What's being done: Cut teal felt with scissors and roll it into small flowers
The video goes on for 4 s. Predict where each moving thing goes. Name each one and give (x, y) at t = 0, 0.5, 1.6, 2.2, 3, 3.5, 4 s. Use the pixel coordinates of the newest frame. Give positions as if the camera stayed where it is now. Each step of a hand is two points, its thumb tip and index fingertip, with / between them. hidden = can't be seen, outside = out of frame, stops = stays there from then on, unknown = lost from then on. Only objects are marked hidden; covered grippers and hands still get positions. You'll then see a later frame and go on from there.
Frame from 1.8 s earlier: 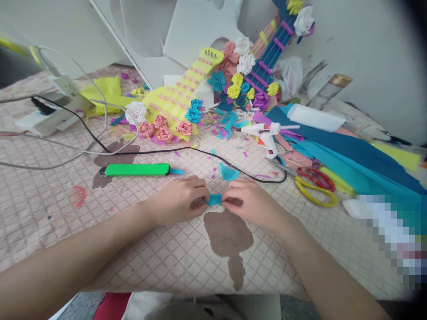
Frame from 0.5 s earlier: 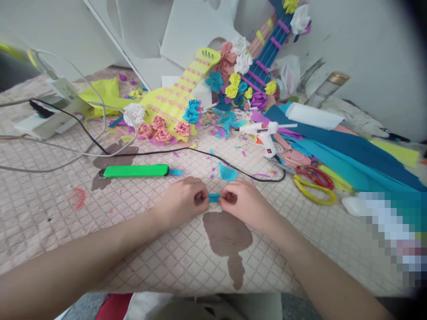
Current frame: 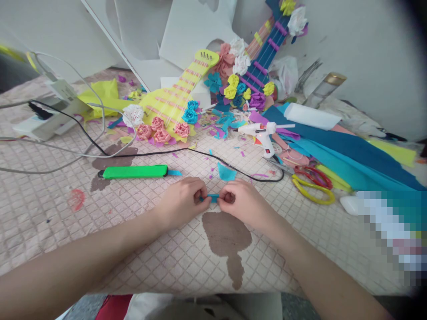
left hand: (207, 199)/(203, 200) (206, 199)/(203, 200) (202, 199)/(213, 199) (207, 200)/(212, 199) (205, 196)/(206, 197) (203, 198)/(208, 199) (213, 196)/(214, 197)
right hand: (221, 198)/(223, 204) (224, 200)/(227, 203) (227, 200)/(223, 201) (219, 198)/(219, 202) (221, 198)/(221, 199) (220, 201)/(222, 199) (218, 195)/(214, 196)

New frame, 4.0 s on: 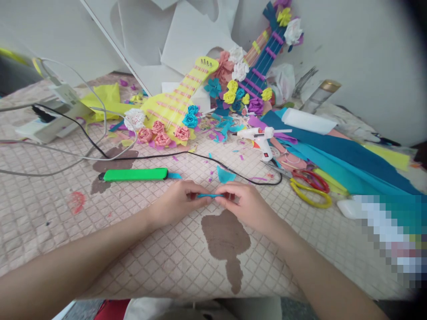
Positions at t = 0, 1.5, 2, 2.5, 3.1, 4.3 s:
folded teal strip: (210, 196) (221, 187) (230, 182) (201, 190) (169, 177) hidden
teal felt piece: (225, 176) (225, 176) (225, 176) (225, 176) (225, 176) (217, 171)
green utility knife: (135, 174) (135, 174) (135, 174) (147, 172) (148, 174) (139, 175)
left hand: (212, 199)/(214, 201) (206, 192)/(205, 194) (194, 181)/(194, 180) (157, 175)/(161, 166) (155, 180)/(163, 176) (201, 188)/(211, 177)
right hand: (217, 198)/(213, 199) (221, 187)/(218, 189) (224, 184)/(224, 185) (205, 187)/(206, 189) (182, 171)/(187, 175) (223, 180)/(219, 179)

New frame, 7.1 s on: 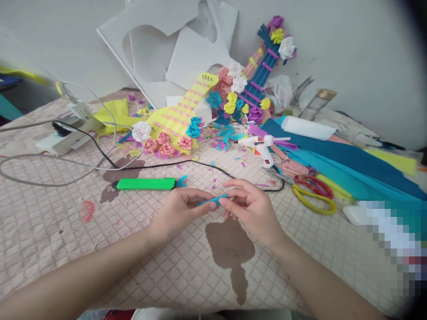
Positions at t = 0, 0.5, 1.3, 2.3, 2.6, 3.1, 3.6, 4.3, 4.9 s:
teal felt piece: (213, 201) (217, 201) (218, 199) (218, 197) (216, 199) (217, 197) (225, 190) (214, 215) (212, 217)
left hand: (217, 205)/(220, 204) (216, 204)/(217, 207) (216, 205)/(216, 211) (215, 203)/(215, 208) (218, 207)/(219, 208) (215, 206)/(212, 216) (212, 203)/(211, 210) (217, 206)/(217, 216) (215, 202)/(212, 210)
right hand: (221, 200)/(223, 188) (221, 199)/(222, 189) (222, 197)/(223, 189) (224, 196)/(225, 181) (219, 205)/(217, 189) (221, 200)/(222, 185) (231, 192)/(232, 179) (219, 218)/(217, 189) (217, 216)/(215, 188)

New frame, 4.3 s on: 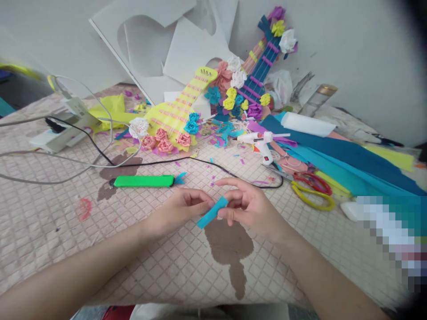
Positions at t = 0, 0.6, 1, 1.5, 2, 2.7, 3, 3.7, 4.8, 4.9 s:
teal felt piece: (213, 212) (210, 214) (214, 212) (215, 214) (221, 210) (217, 211) (217, 209) (213, 210) stops
left hand: (216, 203)/(216, 213) (214, 199)/(211, 207) (214, 201)/(214, 207) (212, 198)/(212, 204) (215, 195)/(215, 196) (209, 199)/(212, 196) (208, 197)/(212, 196) (209, 198)/(215, 197) (210, 201)/(216, 201) (209, 202)/(216, 201)
right hand: (218, 215)/(215, 186) (216, 213)/(213, 185) (211, 208)/(214, 208) (212, 207)/(212, 205) (220, 197)/(218, 206) (219, 200)/(219, 204) (219, 198)/(220, 203) (220, 201)/(217, 206) (222, 204)/(214, 211) (222, 204)/(215, 212)

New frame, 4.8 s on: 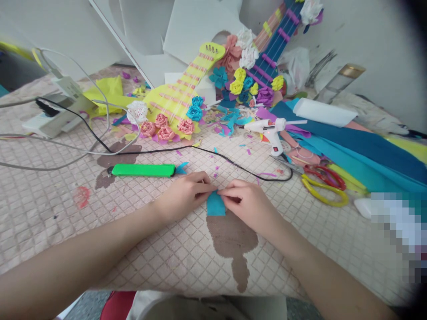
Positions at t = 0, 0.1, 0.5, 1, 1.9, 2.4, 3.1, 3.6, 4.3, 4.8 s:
left hand: (213, 192)/(220, 193) (212, 194)/(219, 193) (211, 198)/(218, 194) (212, 199)/(216, 195) (210, 195)/(219, 176) (213, 182)/(214, 183) (213, 194)/(212, 197) (212, 198)/(213, 199) (212, 197)/(216, 201) (211, 195)/(213, 197)
right hand: (226, 196)/(217, 203) (226, 196)/(218, 204) (226, 197)/(221, 204) (230, 203)/(233, 214) (217, 185)/(226, 203) (222, 184)/(224, 196) (226, 193)/(224, 194) (223, 198)/(221, 194) (222, 198)/(219, 199) (222, 198)/(220, 198)

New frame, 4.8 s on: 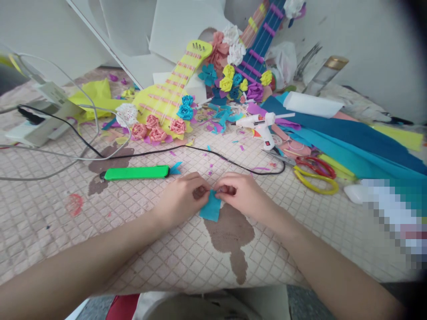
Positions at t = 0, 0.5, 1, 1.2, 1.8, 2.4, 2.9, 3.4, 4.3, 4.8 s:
left hand: (206, 193)/(209, 194) (209, 195)/(212, 199) (208, 198)/(213, 201) (208, 198)/(213, 201) (209, 199)/(212, 202) (206, 204)/(204, 202) (208, 207)/(201, 206) (206, 201)/(204, 202) (208, 202)/(207, 196) (209, 203)/(211, 197)

